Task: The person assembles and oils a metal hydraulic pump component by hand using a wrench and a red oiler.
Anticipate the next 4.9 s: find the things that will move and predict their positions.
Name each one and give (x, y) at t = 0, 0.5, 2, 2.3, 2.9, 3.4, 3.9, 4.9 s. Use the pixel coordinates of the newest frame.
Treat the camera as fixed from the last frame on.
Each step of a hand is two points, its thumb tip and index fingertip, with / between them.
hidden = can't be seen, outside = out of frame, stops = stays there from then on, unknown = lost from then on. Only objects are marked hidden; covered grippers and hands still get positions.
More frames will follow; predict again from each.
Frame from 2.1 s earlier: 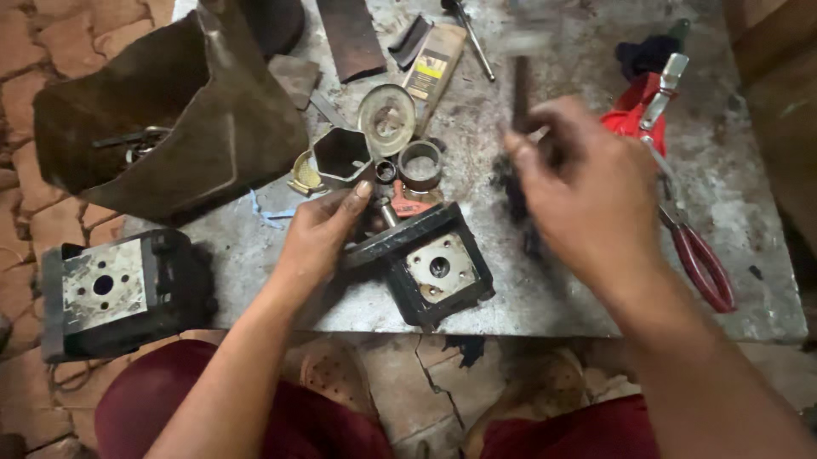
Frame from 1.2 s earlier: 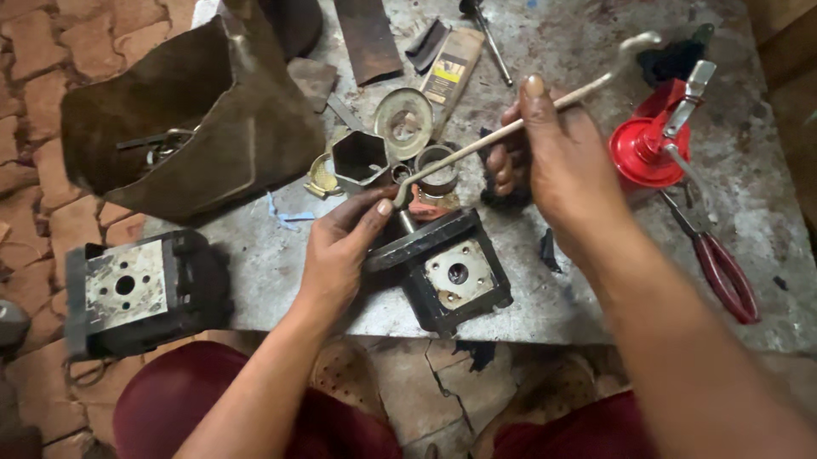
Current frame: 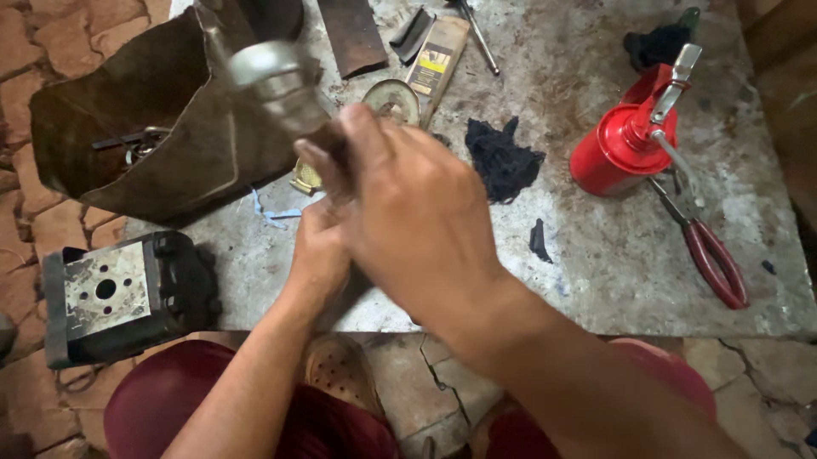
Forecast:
long offset ring wrench: (319, 138) (484, 110) (485, 107) (402, 110) (479, 97) (350, 127) (495, 89) (486, 126)
black hydraulic pump with steel shaft: (437, 263) (439, 262) (442, 266) (417, 277) (444, 262) (416, 282) (445, 267) (444, 266)
left hand: (369, 211)/(381, 204) (373, 195)/(382, 202) (357, 196)/(378, 199) (368, 197)/(381, 202) (362, 196)/(383, 195) (364, 203)/(386, 195) stops
right hand: (306, 158)/(349, 124) (503, 75)/(481, 106) (506, 62)/(479, 100) (365, 129)/(388, 130) (507, 45)/(481, 84) (314, 149)/(357, 143) (516, 51)/(489, 90) (508, 96)/(495, 119)

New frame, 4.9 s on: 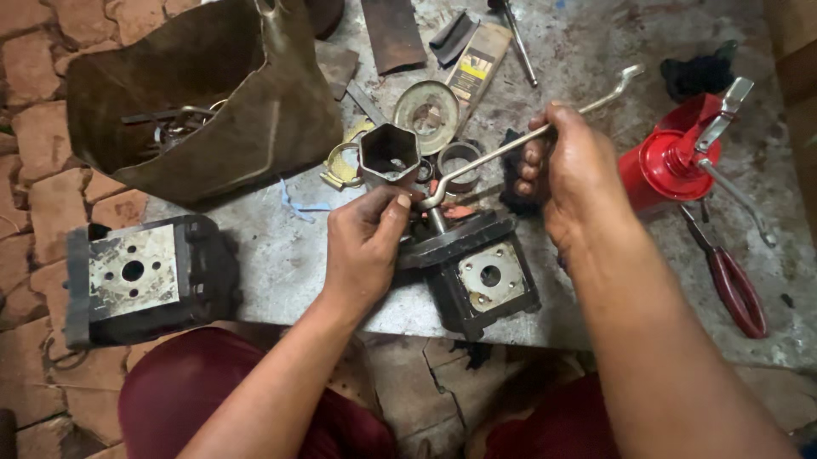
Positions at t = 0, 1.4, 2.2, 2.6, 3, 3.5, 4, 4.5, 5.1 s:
long offset ring wrench: (530, 135) (522, 143) (526, 112) (541, 129) (543, 126) (528, 121) (462, 149) (404, 132) (389, 126)
red pump oil can: (669, 163) (669, 163) (669, 163) (669, 163) (669, 163) (669, 163) (669, 163) (669, 163) (686, 182)
black hydraulic pump with steel shaft: (476, 273) (472, 275) (477, 275) (479, 274) (472, 277) (460, 283) (464, 279) stops
left hand: (405, 199)/(415, 199) (415, 187)/(421, 197) (430, 192)/(433, 186) (437, 204)/(432, 194) (433, 210)/(426, 201) (430, 214)/(425, 206) (419, 216)/(434, 201) (431, 204)/(438, 196) (430, 205)/(438, 196)
right hand: (557, 108)/(540, 129) (549, 117)/(528, 132) (528, 89)/(508, 115) (571, 99)/(539, 124) (569, 93)/(536, 118) (510, 116)/(500, 117) (449, 218)/(483, 113) (686, 259)/(687, 244) (715, 161)/(725, 106)

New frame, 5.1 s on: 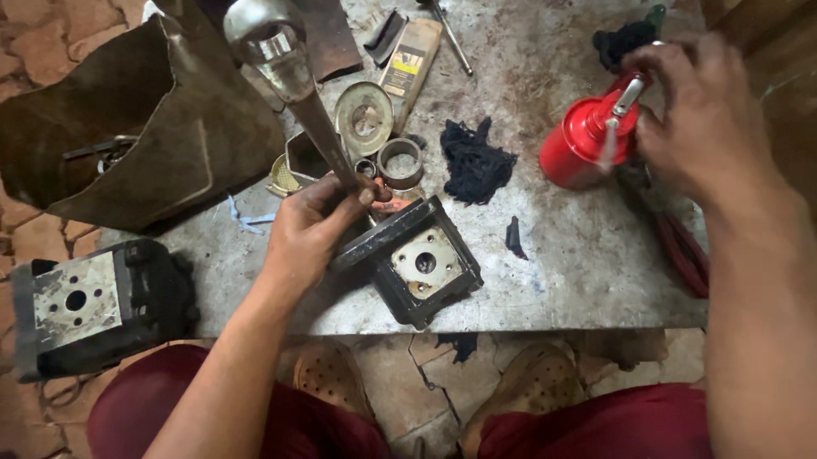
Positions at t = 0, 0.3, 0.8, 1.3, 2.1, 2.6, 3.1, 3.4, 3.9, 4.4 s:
long offset ring wrench: (317, 125) (322, 128) (328, 118) (333, 113) (338, 111) (321, 112) (310, 114) (310, 110) (329, 110) (325, 111)
red pump oil can: (590, 138) (569, 146) (600, 161) (671, 257) (651, 300) (636, 246) (628, 255) (632, 243) (660, 292) (660, 296)
right hand: (640, 117)/(637, 62) (627, 142)/(648, 103) (693, 113)/(672, 136) (755, 210)/(739, 251) (706, 224)/(711, 261) (765, 160)/(750, 197) (736, 210)/(721, 228) (736, 226)/(713, 240) (723, 255)/(748, 255) (742, 259)/(760, 251)

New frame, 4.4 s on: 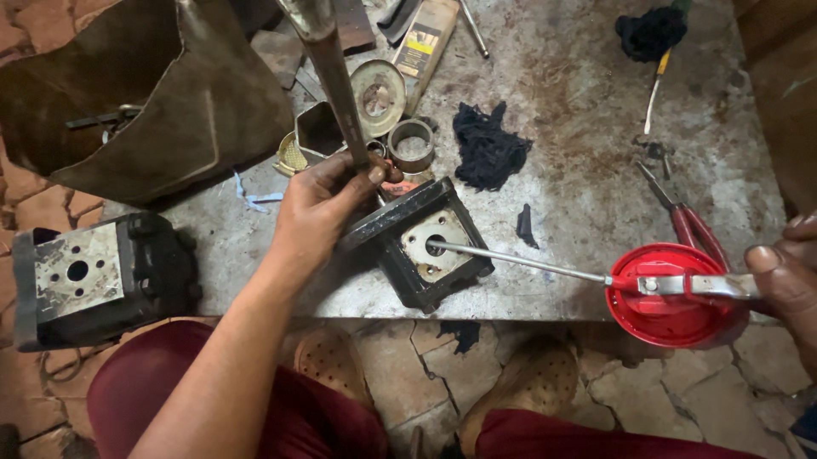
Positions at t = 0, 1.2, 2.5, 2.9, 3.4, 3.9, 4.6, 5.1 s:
long offset ring wrench: (337, 89) (327, 84) (332, 78) (328, 86) (337, 80) (378, 83) (473, 86) (479, 95)
red pump oil can: (673, 296) (663, 303) (635, 138) (607, 109) (620, 98) stops
right hand: (762, 263)/(780, 255) (745, 283)/(769, 276) (728, 114)/(769, 97) (677, 135)/(710, 111) (463, 114)/(508, 30) (353, 111)/(369, 88) (510, 42)/(483, 60) (515, 56)/(495, 71)

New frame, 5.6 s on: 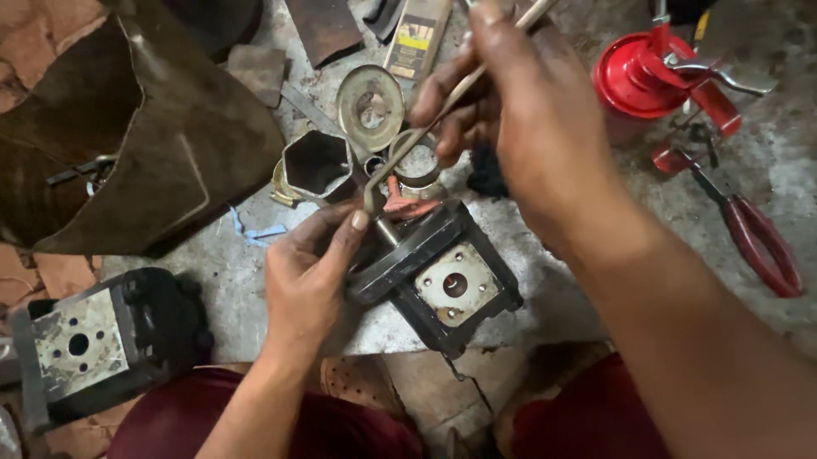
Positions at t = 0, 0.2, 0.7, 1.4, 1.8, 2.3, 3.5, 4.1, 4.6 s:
long offset ring wrench: (457, 92) (448, 105) (405, 101) (451, 86) (407, 112) (453, 99) (452, 101) (443, 104) (403, 127)
black hydraulic pump with steel shaft: (442, 278) (443, 280) (433, 278) (437, 276) (436, 276) (439, 276) (442, 276) (439, 275) (425, 288)
right hand: (497, 13)/(461, 66) (422, 69)/(409, 112) (396, 90)/(384, 104) outside/(494, 34) (422, 68)/(404, 98) (511, 14)/(470, 57) (525, 10)/(486, 50) (513, 10)/(473, 51) (401, 146)/(385, 149)

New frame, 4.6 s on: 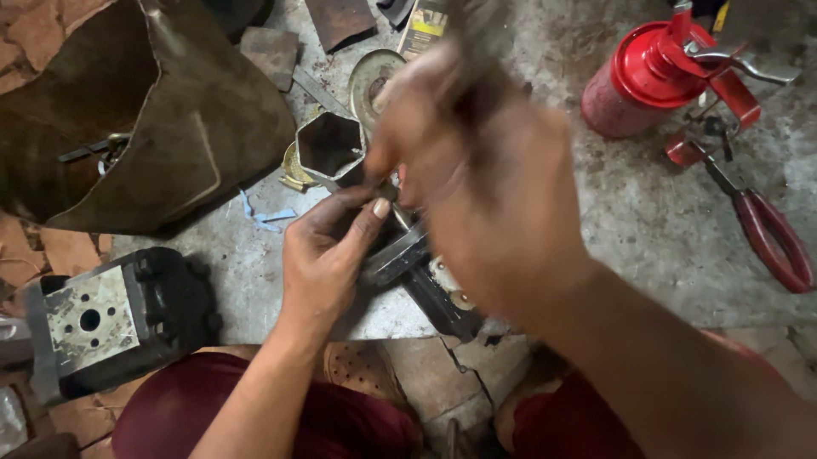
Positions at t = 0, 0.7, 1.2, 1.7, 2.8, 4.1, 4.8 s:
long offset ring wrench: (440, 96) (481, 89) (466, 84) (471, 86) (482, 82) (468, 85) (480, 103)
black hydraulic pump with steel shaft: (437, 274) (455, 263) (453, 260) (452, 264) (457, 260) (438, 273) (432, 272)
left hand: (382, 206)/(382, 191) (377, 206)/(384, 189) (377, 208)/(376, 186) (379, 209)/(380, 197) (377, 213)/(379, 190) (413, 273)/(372, 184) (408, 272)/(370, 184)
right hand: (444, 110)/(416, 121) outside/(514, 33) outside/(513, 22) outside/(495, 32) (540, 5)/(501, 41) outside/(509, 30) (544, 33)/(508, 67)

